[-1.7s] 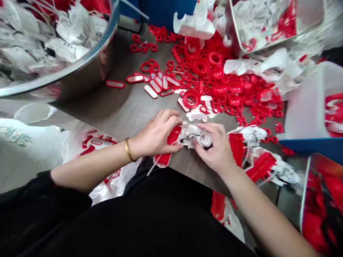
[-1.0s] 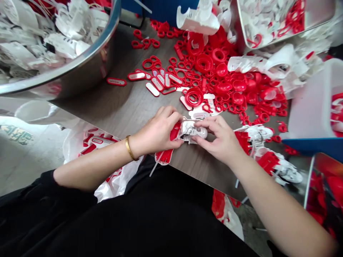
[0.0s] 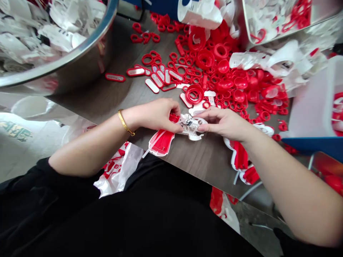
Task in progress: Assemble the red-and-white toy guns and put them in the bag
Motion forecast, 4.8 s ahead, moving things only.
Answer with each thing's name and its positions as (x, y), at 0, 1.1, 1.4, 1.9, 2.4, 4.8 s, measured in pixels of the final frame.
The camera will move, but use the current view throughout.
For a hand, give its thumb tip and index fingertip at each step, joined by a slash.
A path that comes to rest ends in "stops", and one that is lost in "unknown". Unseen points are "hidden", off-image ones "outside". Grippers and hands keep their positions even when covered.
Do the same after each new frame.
red-and-white toy gun half: (179, 126) (177, 135) (182, 136) (181, 126) (182, 127) (147, 97)
white toy gun shell: (199, 14) (199, 14) (199, 14) (199, 14) (199, 14) (203, 8)
small red trigger ring: hidden hidden hidden (215, 103) (181, 139) (152, 111)
left hand: (180, 130)/(177, 118) (186, 130)/(190, 123) (186, 132)/(189, 123) (189, 124)/(193, 109) (184, 124)/(184, 113) (79, 9)/outside
right hand: (195, 130)/(191, 120) (184, 139)/(185, 130) (190, 151)/(182, 151) (209, 104)/(214, 108) (185, 137)/(184, 145) (213, 20)/(207, 20)

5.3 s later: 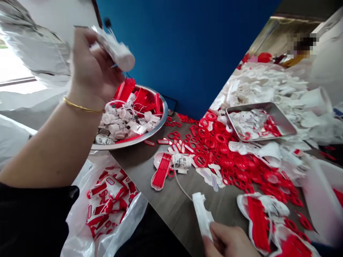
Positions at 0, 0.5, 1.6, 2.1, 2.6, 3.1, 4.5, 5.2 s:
white toy gun shell: (207, 155) (205, 228) (199, 214) (197, 213) (195, 209) (197, 208) (210, 217) (203, 236)
white gun mechanism with red battery holder: (114, 49) (221, 170) (195, 190) (203, 182) (202, 181) (209, 183) (209, 182) (224, 212)
left hand: (104, 28)/(127, 41) (228, 147)/(243, 184) (191, 198)/(195, 185) (195, 186)/(200, 176) (189, 179)/(200, 174) (197, 182)/(208, 176) (201, 195)/(211, 185) (213, 218)/(225, 204)

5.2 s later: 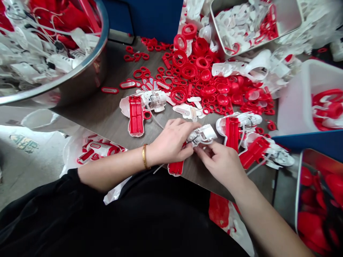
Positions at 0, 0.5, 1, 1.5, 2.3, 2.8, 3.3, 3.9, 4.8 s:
white toy gun shell: (181, 158) (183, 154) (182, 156) (182, 156) (177, 148) (177, 145) (177, 144) (178, 137) (179, 141)
white gun mechanism with red battery holder: (202, 135) (199, 131) (199, 133) (199, 135) (189, 146) (192, 139) (195, 139) (192, 135) (192, 140)
left hand: (190, 143)/(201, 128) (182, 137)/(193, 123) (183, 138)/(193, 124) (182, 138)/(194, 124) (185, 148)/(179, 135) (186, 149)/(177, 133) (185, 146)/(183, 133) (187, 141)/(179, 129) (182, 163)/(190, 150)
right hand: (197, 147)/(198, 148) (193, 144)/(192, 144) (194, 146)/(193, 143) (191, 146)/(193, 149) (190, 150)/(181, 132) (197, 144)/(196, 131) (197, 147)/(196, 133) (197, 135)/(195, 129) (193, 145)/(192, 136)

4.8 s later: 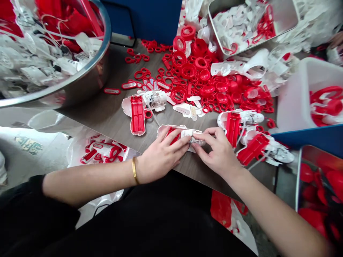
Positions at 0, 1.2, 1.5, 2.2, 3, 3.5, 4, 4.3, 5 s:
white toy gun shell: (180, 139) (176, 144) (174, 144) (173, 146) (178, 146) (183, 139) (179, 137) stops
white gun mechanism with red battery holder: (192, 138) (192, 133) (189, 133) (188, 135) (191, 136) (200, 137) (196, 135) stops
red-and-white toy gun half: (264, 148) (264, 148) (264, 148) (264, 148) (264, 148) (264, 148) (266, 149) (257, 167) (254, 167)
orange battery pack: hidden hidden hidden hidden hidden outside outside (322, 157) (283, 142)
small red trigger ring: hidden (205, 110) (209, 107) (193, 157) (182, 155) (190, 151) stops
left hand: (183, 160)/(191, 148) (192, 141)/(194, 130) (184, 140)/(190, 135) (185, 146)/(188, 136) (182, 144)/(189, 133) (193, 141)/(201, 136) (270, 162)/(278, 135) (254, 179)/(276, 149) (251, 178)/(275, 150)
right hand: (193, 143)/(192, 134) (207, 111)/(208, 113) (207, 113)/(207, 115) (195, 163)/(198, 166) (180, 164)/(178, 156) outside unknown

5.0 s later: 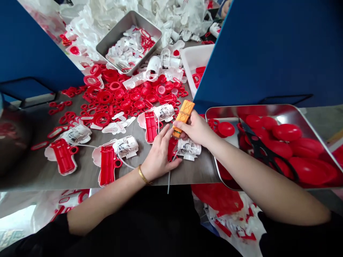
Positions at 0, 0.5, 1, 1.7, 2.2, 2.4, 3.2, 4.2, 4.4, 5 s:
red-and-white toy gun half: (155, 120) (155, 120) (155, 120) (155, 120) (155, 120) (155, 120) (148, 122) stops
orange battery pack: (183, 118) (183, 118) (183, 117) (182, 117) (182, 117) (182, 118) (150, 91) (149, 96) stops
left hand: (181, 158)/(175, 128) (181, 158)/(174, 128) (182, 158)/(174, 126) (181, 158)/(174, 127) (179, 158)/(175, 127) (179, 157)/(175, 128) (156, 128)/(140, 106) (153, 131)/(140, 104) (152, 130)/(141, 104) (154, 129)/(138, 106)
right hand: (172, 123)/(182, 118) (173, 121)/(180, 116) (173, 121)/(180, 116) (173, 122)/(180, 115) (174, 122)/(180, 114) (173, 122)/(180, 115) (141, 94)/(148, 90) (141, 99)/(145, 95) stops

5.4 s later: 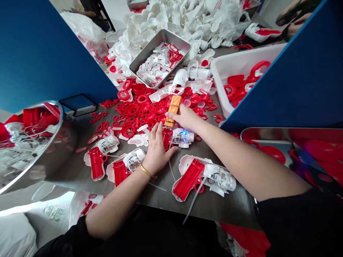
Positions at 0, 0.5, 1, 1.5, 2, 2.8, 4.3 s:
white toy gun shell: (124, 166) (124, 166) (124, 166) (124, 166) (124, 166) (124, 166) (139, 160)
white gun mechanism with red battery holder: (135, 158) (135, 158) (135, 158) (135, 158) (135, 158) (135, 158) (149, 152)
red-and-white toy gun half: (203, 176) (203, 174) (203, 172) (203, 172) (203, 172) (203, 172) (186, 186)
orange battery pack: (173, 111) (215, 127) (213, 140) (212, 140) (212, 140) (212, 140) (171, 136)
left hand: (176, 146)/(164, 122) (194, 175)/(186, 144) (205, 191)/(193, 156) (205, 190)/(194, 157) (205, 191)/(194, 156) (209, 193)/(194, 156) (141, 176)/(121, 155)
right hand: (165, 115)/(170, 111) (197, 131)/(204, 122) (200, 144)/(208, 140) (199, 143)/(208, 141) (199, 143)/(209, 141) (199, 144)/(208, 140) (157, 147)/(166, 137)

